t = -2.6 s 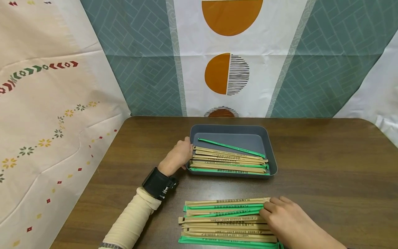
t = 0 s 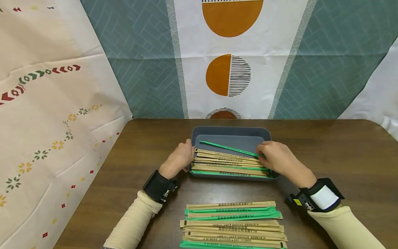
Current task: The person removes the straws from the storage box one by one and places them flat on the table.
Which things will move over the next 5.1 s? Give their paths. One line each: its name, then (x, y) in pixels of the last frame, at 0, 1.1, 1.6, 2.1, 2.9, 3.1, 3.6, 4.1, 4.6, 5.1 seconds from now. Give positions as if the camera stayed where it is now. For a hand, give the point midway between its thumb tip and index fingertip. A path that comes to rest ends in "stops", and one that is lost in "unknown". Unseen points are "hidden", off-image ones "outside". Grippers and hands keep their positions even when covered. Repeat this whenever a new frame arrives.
green wrapped straw: (232, 149) (232, 152) (232, 183) (232, 202) (231, 197) stops
right hand: (257, 157) (264, 160) (269, 189) (274, 206) (263, 187) (262, 179) (258, 162) (255, 160) (255, 161) (258, 159)

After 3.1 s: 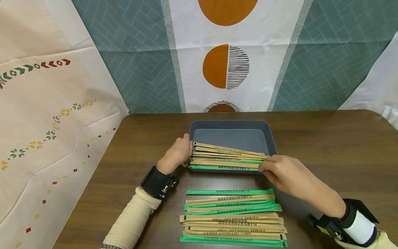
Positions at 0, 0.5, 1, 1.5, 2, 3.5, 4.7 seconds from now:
tan paper-wrapped straw: (229, 149) (229, 149) (229, 149) (229, 150) (229, 148) (229, 217) (230, 216)
right hand: (261, 174) (257, 157) (254, 155) (254, 155) (257, 154) (266, 222) (255, 155)

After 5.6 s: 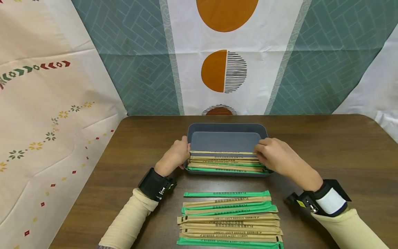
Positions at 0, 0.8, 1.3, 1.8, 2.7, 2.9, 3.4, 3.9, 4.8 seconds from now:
tan paper-wrapped straw: (226, 153) (223, 189) (224, 208) (224, 207) (225, 207) (225, 207) (225, 207) (225, 207) hidden
tan paper-wrapped straw: hidden hidden hidden (225, 158) (225, 158) (225, 159) (225, 157) (226, 157) (225, 201)
right hand: (255, 156) (257, 194) (255, 213) (255, 211) (252, 164) (250, 159) (249, 161) (254, 159) (256, 209)

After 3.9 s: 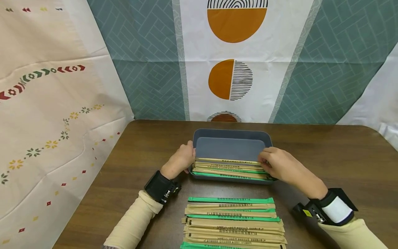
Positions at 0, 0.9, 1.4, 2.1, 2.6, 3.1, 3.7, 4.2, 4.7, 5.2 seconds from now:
tan paper-wrapped straw: (231, 162) (229, 206) (229, 207) (230, 208) (230, 208) (230, 208) (230, 208) hidden hidden hidden
tan paper-wrapped straw: hidden hidden hidden (230, 166) (230, 166) (231, 163) (232, 161) (233, 178) (226, 208) (226, 207)
right hand: (258, 166) (261, 214) (260, 213) (255, 187) (252, 171) (254, 169) (259, 167) (267, 185) (261, 215) (257, 218)

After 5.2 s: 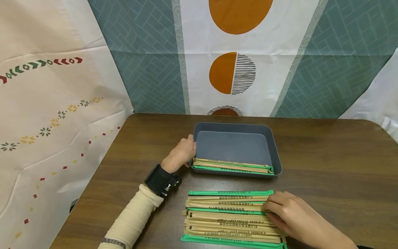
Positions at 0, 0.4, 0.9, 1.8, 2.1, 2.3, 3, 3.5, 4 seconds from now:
tan paper-wrapped straw: hidden hidden (232, 163) (231, 163) (231, 163) (231, 162) (230, 160) (232, 163) (230, 171)
right hand: (261, 215) (260, 214) (263, 196) (258, 165) (254, 167) (254, 168) (258, 163) (261, 167) (264, 176)

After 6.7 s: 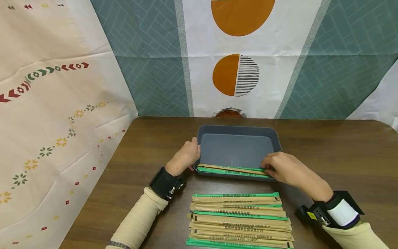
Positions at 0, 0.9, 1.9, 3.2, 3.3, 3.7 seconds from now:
green wrapped straw: (236, 169) (237, 163) (236, 173) (234, 219) stops
right hand: (262, 172) (265, 168) (269, 179) (274, 226) (273, 225) (267, 204)

